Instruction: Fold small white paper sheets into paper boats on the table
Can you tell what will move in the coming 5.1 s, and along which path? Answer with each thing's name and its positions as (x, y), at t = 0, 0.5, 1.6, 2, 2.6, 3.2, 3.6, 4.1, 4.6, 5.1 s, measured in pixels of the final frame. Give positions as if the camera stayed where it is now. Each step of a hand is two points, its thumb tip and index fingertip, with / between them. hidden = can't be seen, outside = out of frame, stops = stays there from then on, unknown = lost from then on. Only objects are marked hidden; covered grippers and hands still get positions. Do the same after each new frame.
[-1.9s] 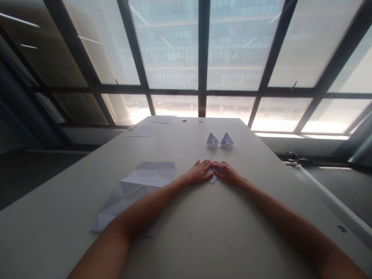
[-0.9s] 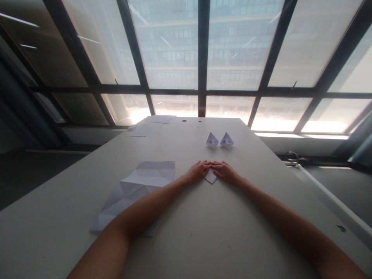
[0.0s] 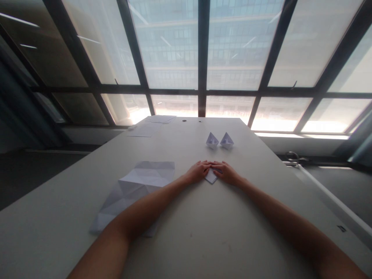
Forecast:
left hand: (209, 170)/(215, 165) (210, 169)/(214, 164) (209, 169)/(214, 164) (209, 171)/(214, 163) (211, 174)/(213, 161) (214, 177)/(216, 163) (211, 172)/(214, 165) (210, 165)/(208, 168) (206, 164)/(208, 157) (206, 165)/(208, 157)
right hand: (214, 172)/(208, 166) (215, 172)/(208, 166) (214, 172)/(208, 167) (214, 171)/(208, 167) (213, 174)/(208, 166) (219, 167)/(212, 163) (219, 166)/(213, 163) (218, 164)/(214, 162) stops

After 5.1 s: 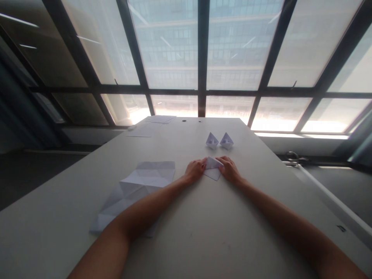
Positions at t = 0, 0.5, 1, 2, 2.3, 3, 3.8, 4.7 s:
left hand: (206, 165)/(208, 158) (211, 171)/(212, 161) (214, 177)/(210, 161) (213, 177)/(211, 161) (212, 170)/(212, 165) (203, 167)/(212, 162) (213, 175)/(215, 164) (209, 170)/(211, 165)
right hand: (220, 166)/(215, 159) (213, 171)/(209, 163) (212, 176)/(209, 163) (212, 175)/(210, 162) (212, 170)/(212, 167) (217, 166)/(209, 162) (214, 168)/(212, 162) (217, 166)/(215, 166)

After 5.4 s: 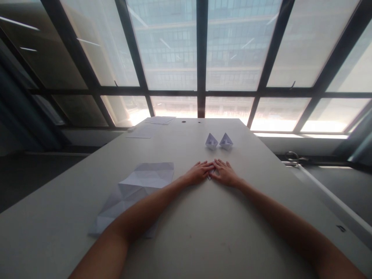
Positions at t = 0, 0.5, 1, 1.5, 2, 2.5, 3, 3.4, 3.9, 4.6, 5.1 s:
small white folded paper (paper boat): (212, 172) (211, 172) (212, 168) (209, 169) (210, 168) (214, 165) (212, 166) (210, 167) (211, 166) (213, 168) (214, 165)
left hand: (211, 173)/(217, 166) (210, 172)/(217, 166) (213, 174)/(214, 164) (207, 168)/(209, 164) (209, 171)/(209, 162) (210, 171)/(214, 165) (210, 171)/(212, 167) (208, 169)/(206, 170) (209, 169)/(206, 167) (210, 169)/(206, 170) (210, 168)/(210, 168)
right hand: (210, 174)/(212, 162) (212, 170)/(211, 162) (215, 167)/(215, 163) (211, 173)/(205, 167) (209, 172)/(209, 163) (215, 167)/(217, 160) (216, 169)/(214, 164) (215, 170)/(211, 168) (214, 170)/(214, 168) (215, 167)/(216, 165) (216, 166)/(215, 159)

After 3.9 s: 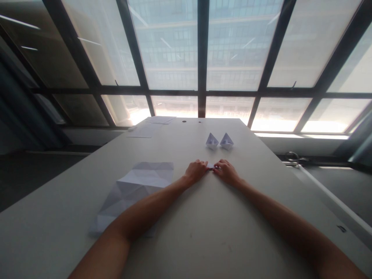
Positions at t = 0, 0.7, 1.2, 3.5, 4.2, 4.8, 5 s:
right hand: (214, 170)/(213, 168) (215, 166)/(216, 165) (215, 166)/(215, 159) (216, 165)/(211, 164) (216, 166)/(208, 163) (213, 165)/(214, 160) (213, 166)/(214, 164)

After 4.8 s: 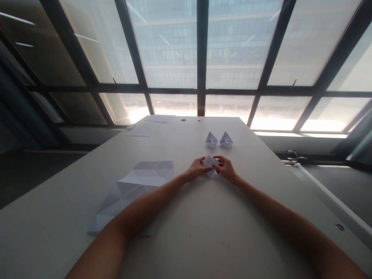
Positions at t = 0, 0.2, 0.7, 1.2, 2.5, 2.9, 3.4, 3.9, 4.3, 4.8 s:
small white folded paper (paper boat): (210, 164) (211, 168) (212, 176) (212, 175) (210, 159) (209, 158) (208, 159) (208, 163) (207, 163) (205, 163)
left hand: (214, 168)/(213, 162) (215, 168)/(213, 167) (216, 166)/(209, 174) (215, 165)/(211, 173) (196, 150)/(199, 151) (193, 149)/(197, 151) (206, 156)/(203, 152) (210, 162)/(209, 160) (211, 163)/(210, 161) (199, 151)/(201, 153)
right hand: (213, 164)/(213, 158) (212, 165)/(214, 163) (212, 164)/(217, 170) (213, 164)/(217, 169) (225, 154)/(224, 158) (224, 154)/(224, 158) (224, 155)/(223, 158) (212, 166)/(213, 169) (211, 167)/(216, 172) (211, 168)/(216, 174)

